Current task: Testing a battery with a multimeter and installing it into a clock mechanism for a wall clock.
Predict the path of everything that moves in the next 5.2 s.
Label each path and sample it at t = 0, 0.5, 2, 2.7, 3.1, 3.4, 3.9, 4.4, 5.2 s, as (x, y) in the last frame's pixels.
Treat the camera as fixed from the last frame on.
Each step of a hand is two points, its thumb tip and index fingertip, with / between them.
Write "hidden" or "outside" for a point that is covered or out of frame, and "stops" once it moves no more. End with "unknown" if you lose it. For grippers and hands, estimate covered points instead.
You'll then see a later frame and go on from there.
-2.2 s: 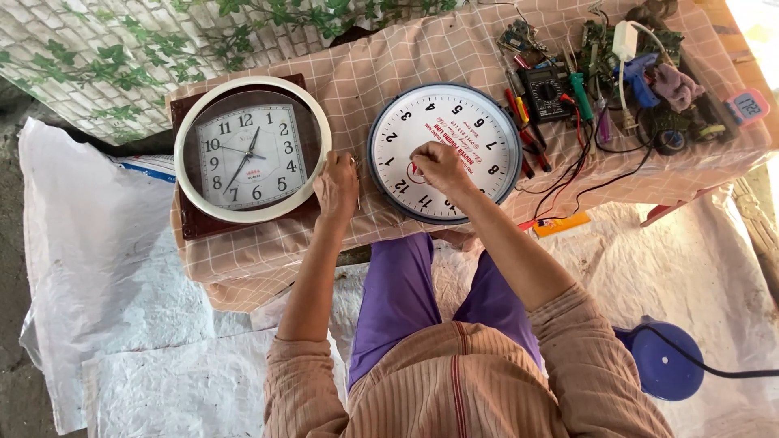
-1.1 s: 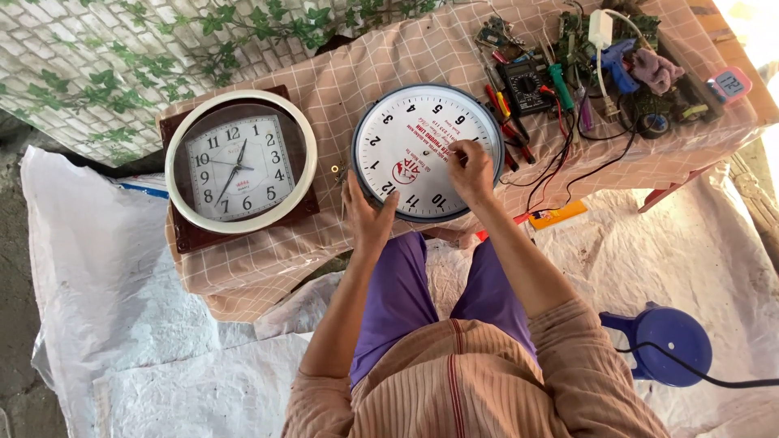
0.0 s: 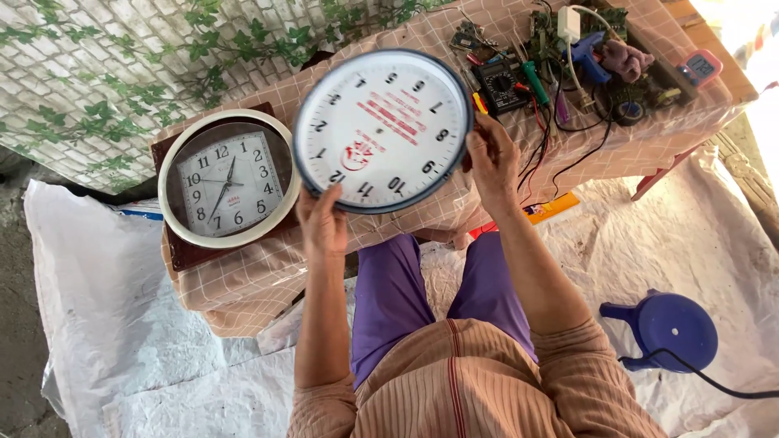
round white clock face with blue rim: (382, 131) (250, 166) (225, 180) stops
round black holder with square opening: hidden (410, 158) (410, 158) (410, 160) (408, 161) (412, 159) (392, 138) (354, 130) (357, 131)
left hand: (344, 183)/(318, 162) (238, 232)/(209, 226) (212, 233)/(196, 232) (417, 180)/(396, 141) (409, 173)/(404, 139) (413, 172)/(405, 137) (393, 161)/(376, 125) (362, 143)/(351, 122) (418, 174)/(408, 142)
right hand: (473, 133)/(474, 119) (442, 179)/(440, 170) (434, 185)/(432, 173) (433, 185)/(436, 169) (436, 182)/(440, 158) (439, 184)/(449, 152) (440, 183)/(446, 160) stops

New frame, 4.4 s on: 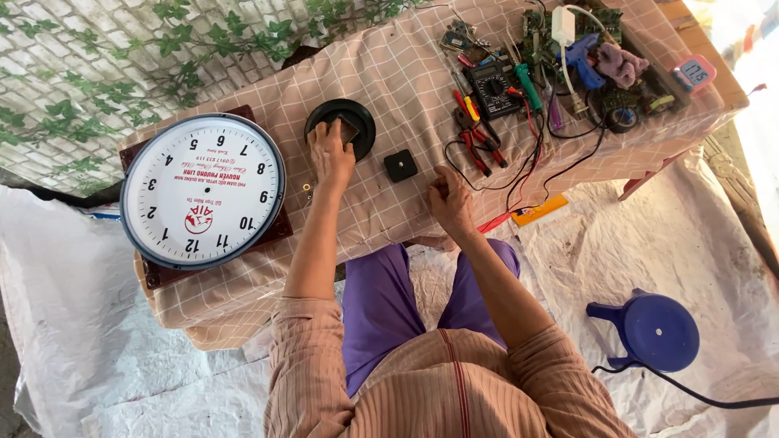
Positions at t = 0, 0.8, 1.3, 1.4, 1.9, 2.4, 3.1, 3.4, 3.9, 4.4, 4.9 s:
left hand: (348, 145)/(337, 122) (407, 178)/(397, 144) (414, 176)/(401, 151) (413, 172)/(401, 150) (395, 159)/(398, 158) (392, 159)/(395, 166) (391, 157)/(395, 153) (390, 159)/(394, 157) (399, 153)/(399, 154) (402, 184)/(398, 146) (408, 185)/(399, 153)
right hand: (430, 188)/(435, 166) (428, 189)/(434, 166) (428, 189)/(434, 166) (429, 189)/(434, 166) (429, 187)/(432, 166) (418, 196)/(424, 155) (397, 178)/(405, 159) (405, 172)/(404, 161) (402, 168)/(404, 161) (410, 168)/(409, 168) (412, 173)/(409, 175)

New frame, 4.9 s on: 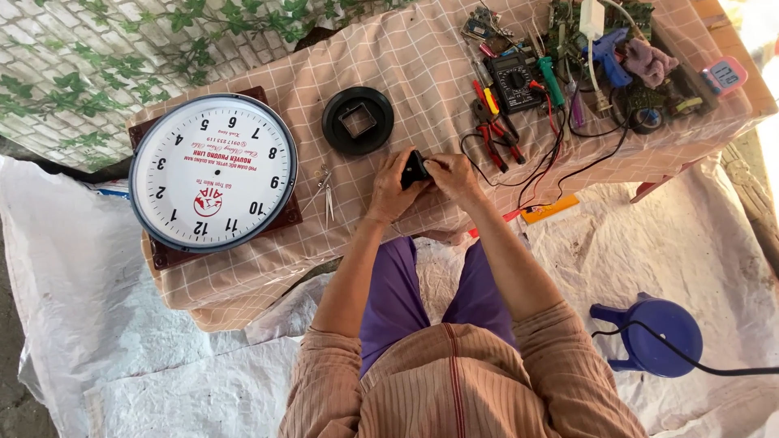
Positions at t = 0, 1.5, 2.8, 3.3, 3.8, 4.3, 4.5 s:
square black clock mechanism: (415, 168) (417, 170) (414, 168) (413, 167) (398, 161) (387, 158) (387, 158)
left hand: (422, 177)/(414, 143) (427, 181)/(416, 151) (427, 173)/(409, 138) (429, 173)/(404, 136) (408, 160)/(392, 135) (388, 152)/(387, 137) (381, 151)/(390, 141)
right hand: (426, 165)/(422, 166) (423, 171)/(429, 180) (434, 164)/(422, 151) (432, 161)/(423, 155) (430, 161)/(423, 157) (430, 157)/(425, 151) (432, 157)/(428, 150)

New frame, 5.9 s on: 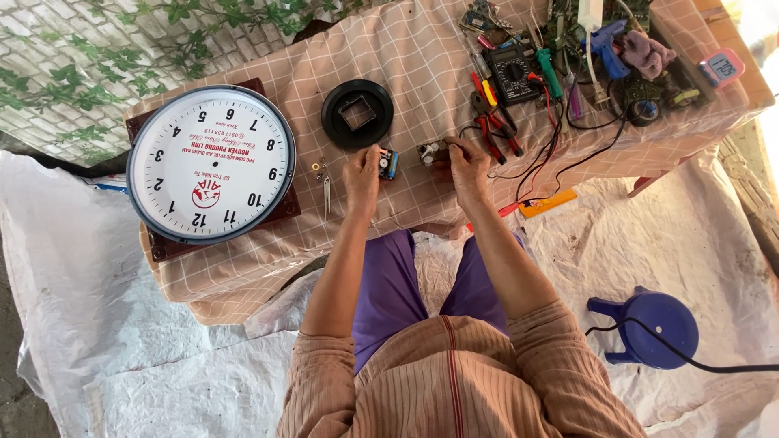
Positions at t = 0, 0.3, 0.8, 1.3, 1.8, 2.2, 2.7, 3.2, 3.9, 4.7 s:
square black clock mechanism: (386, 163) (411, 156) (411, 149) (409, 146) (403, 153) stops
clear mechanism cover with white gears: (435, 153) (446, 150) (445, 152) (425, 155) (400, 168) (399, 170) (394, 170) (389, 174) (384, 173) (382, 174)
left hand: (375, 147)/(381, 148) (403, 137)/(407, 143) (400, 145)/(401, 126) (422, 171)/(411, 140) (397, 173)/(392, 158) (395, 173)/(394, 162) (375, 161)/(385, 151) (369, 163)/(378, 154) (366, 165)/(377, 154) (374, 167)/(376, 161)
right hand: (452, 149)/(448, 140) (463, 148)/(460, 136) (463, 148)/(459, 136) (438, 150)/(432, 140) (417, 161)/(407, 148) (416, 164)/(406, 153) (410, 163)/(402, 155) (401, 174)/(398, 161) (392, 176)/(387, 166) (387, 178)/(384, 168)

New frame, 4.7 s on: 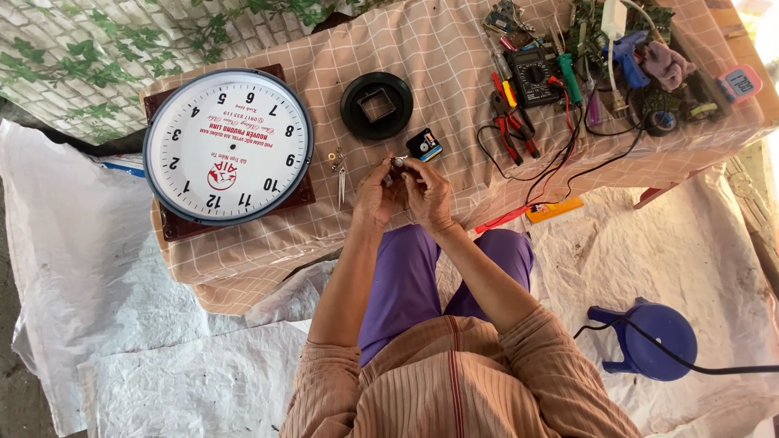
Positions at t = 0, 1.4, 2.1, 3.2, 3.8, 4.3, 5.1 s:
right hand: (403, 171)/(401, 160) (423, 170)/(417, 166) (398, 188)/(398, 183) (435, 161)/(433, 161) (436, 156)/(437, 155) (399, 188)/(396, 186) (432, 159)/(432, 152)

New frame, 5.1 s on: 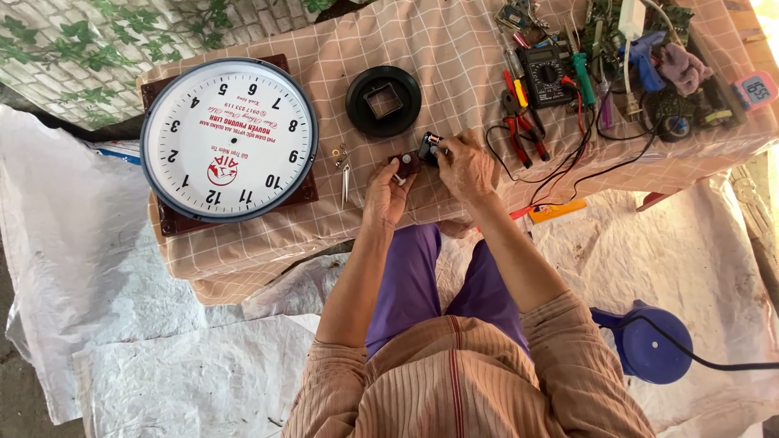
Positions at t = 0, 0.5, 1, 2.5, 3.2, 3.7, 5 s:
small white plastic gear: hidden (414, 167) (387, 182) stops
right hand: (439, 153)/(439, 146) (419, 165)/(414, 162) (399, 179)/(393, 172) (429, 168)/(428, 165) (439, 148)/(440, 143) (442, 145)/(441, 141) (430, 149)/(431, 133)

